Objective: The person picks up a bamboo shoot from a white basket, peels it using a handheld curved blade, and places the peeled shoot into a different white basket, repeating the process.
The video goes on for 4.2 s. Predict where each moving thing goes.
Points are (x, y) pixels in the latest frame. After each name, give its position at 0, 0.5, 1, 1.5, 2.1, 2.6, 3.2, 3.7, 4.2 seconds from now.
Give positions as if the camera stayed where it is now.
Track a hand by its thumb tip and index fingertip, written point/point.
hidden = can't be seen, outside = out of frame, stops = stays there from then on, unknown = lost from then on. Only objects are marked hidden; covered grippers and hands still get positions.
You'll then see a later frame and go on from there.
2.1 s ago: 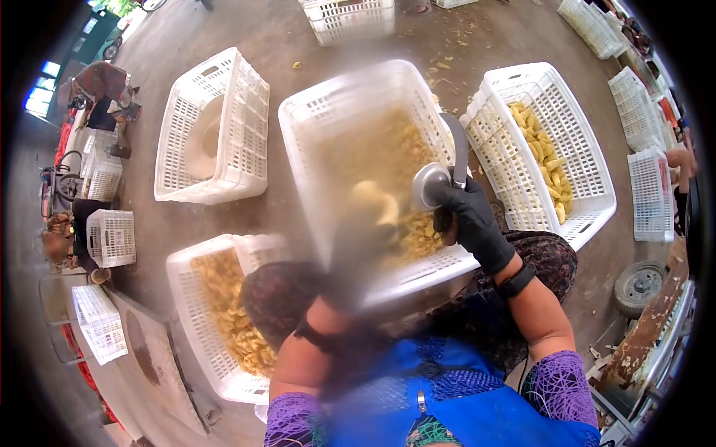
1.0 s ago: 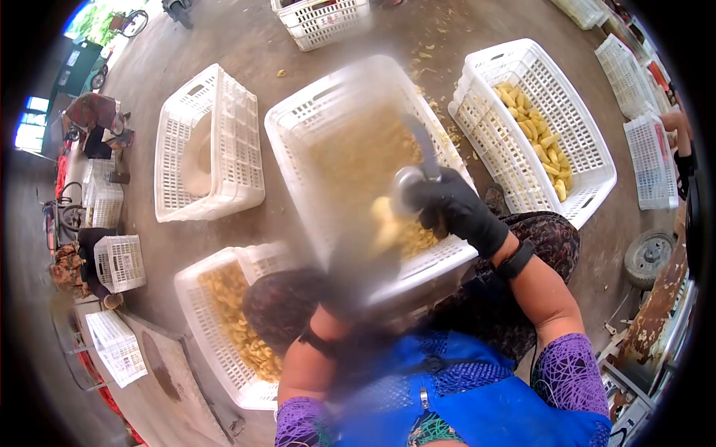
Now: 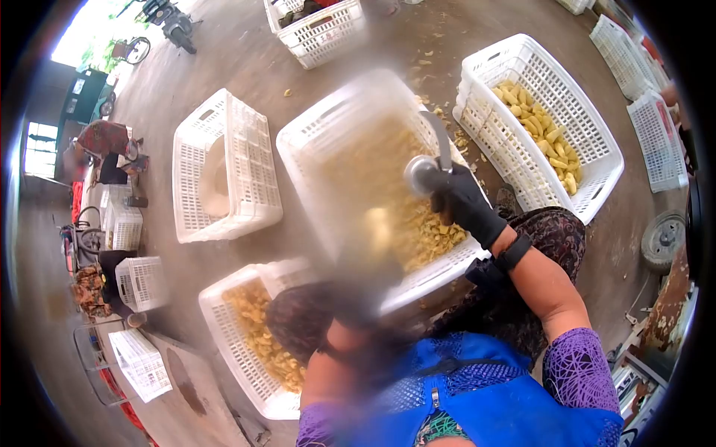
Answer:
curved knife with round metal scraper: (434, 163) (421, 182) (421, 188) (423, 182) (434, 173) (428, 175) (414, 217) (425, 189) (414, 214)
pale yellow shoot: (378, 228) (407, 238) (404, 240) (389, 229) (391, 224) (401, 228) (385, 224) (383, 225) (389, 222)
left hand: (383, 238)/(390, 225) (400, 233)/(405, 219) (415, 243)/(408, 229) (390, 243)/(403, 237) (369, 232)/(391, 219) (399, 239)/(404, 225) (394, 243)/(393, 225) (367, 234)/(387, 220) (384, 232)/(394, 216)
right hand: (424, 171)/(423, 170) (416, 191)/(409, 214) (411, 200)/(412, 203) (409, 200)/(408, 200) (421, 186)/(424, 185) (422, 181)/(421, 176) (426, 211)/(425, 205) (430, 190)/(438, 186) (428, 210)/(428, 204)

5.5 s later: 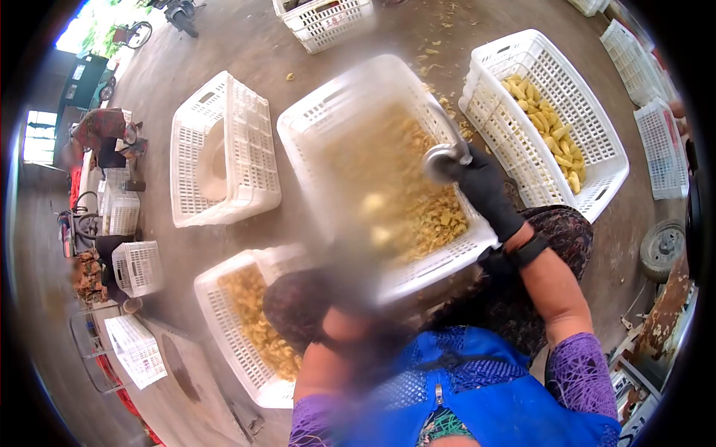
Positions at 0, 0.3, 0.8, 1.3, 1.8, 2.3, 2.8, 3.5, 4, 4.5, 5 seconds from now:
curved knife with round metal scraper: (450, 152) (421, 177) (459, 148) (422, 174) (431, 166) (437, 167) (414, 189) (421, 188) (436, 176) (448, 160) (434, 199)
pale yellow shoot: (376, 219) (380, 216) (369, 217) (397, 226) (403, 220) (392, 224) (405, 235) (393, 227) (385, 216) (380, 215) (376, 204)
left hand: (377, 233)/(375, 221) (385, 234)/(384, 223) (375, 236)/(370, 224) (415, 240)/(408, 216) (408, 228)/(401, 210) (401, 230)/(392, 222) (414, 234)/(406, 213) (407, 232)/(396, 222) (381, 221)/(388, 220) (375, 225)/(381, 226) (377, 225)/(370, 210)
right hand: (444, 159)/(437, 155) (409, 187)/(408, 177) (445, 156)/(448, 156) (409, 197)/(408, 196) (417, 198)/(419, 189) (429, 182)/(433, 169) (409, 206)/(412, 198) (412, 202)/(413, 190) (428, 189)/(427, 179) (438, 170)/(440, 165) (423, 211)/(423, 197)

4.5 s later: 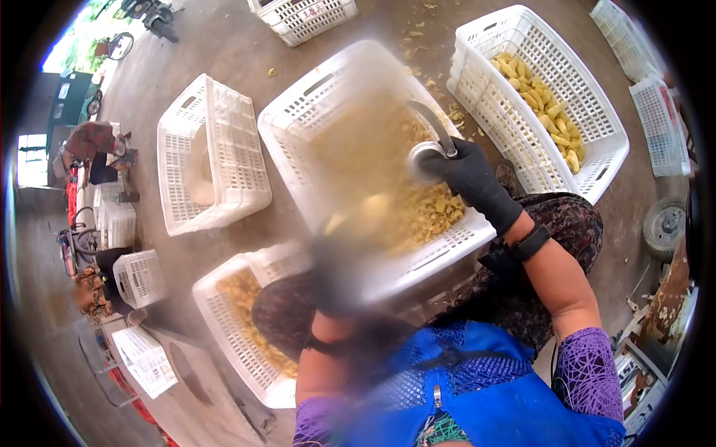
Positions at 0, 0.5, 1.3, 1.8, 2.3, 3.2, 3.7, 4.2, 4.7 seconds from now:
curved knife with round metal scraper: (435, 148) (422, 192) (427, 155) (424, 168) (460, 146) (525, 179) (594, 156) (605, 157) (566, 173)
pale yellow shoot: (364, 213) (359, 202) (379, 210) (380, 211) (404, 206) (518, 159) (629, 135) (664, 119) (520, 163)
left hand: (358, 225)/(366, 225) (362, 224)/(354, 209) (378, 228)/(371, 210) (393, 234)/(394, 214) (385, 228)/(380, 212) (500, 180)/(502, 153) (620, 140)/(626, 119) (662, 125)/(666, 110) (519, 184)/(517, 156)
right hand: (425, 159)/(427, 153) (411, 205)/(410, 189) (416, 169)/(420, 164) (412, 187)/(415, 177) (446, 161)/(447, 162) (520, 182)/(531, 177) (594, 158)/(593, 159) (600, 157)/(599, 157) (564, 181)/(564, 175)

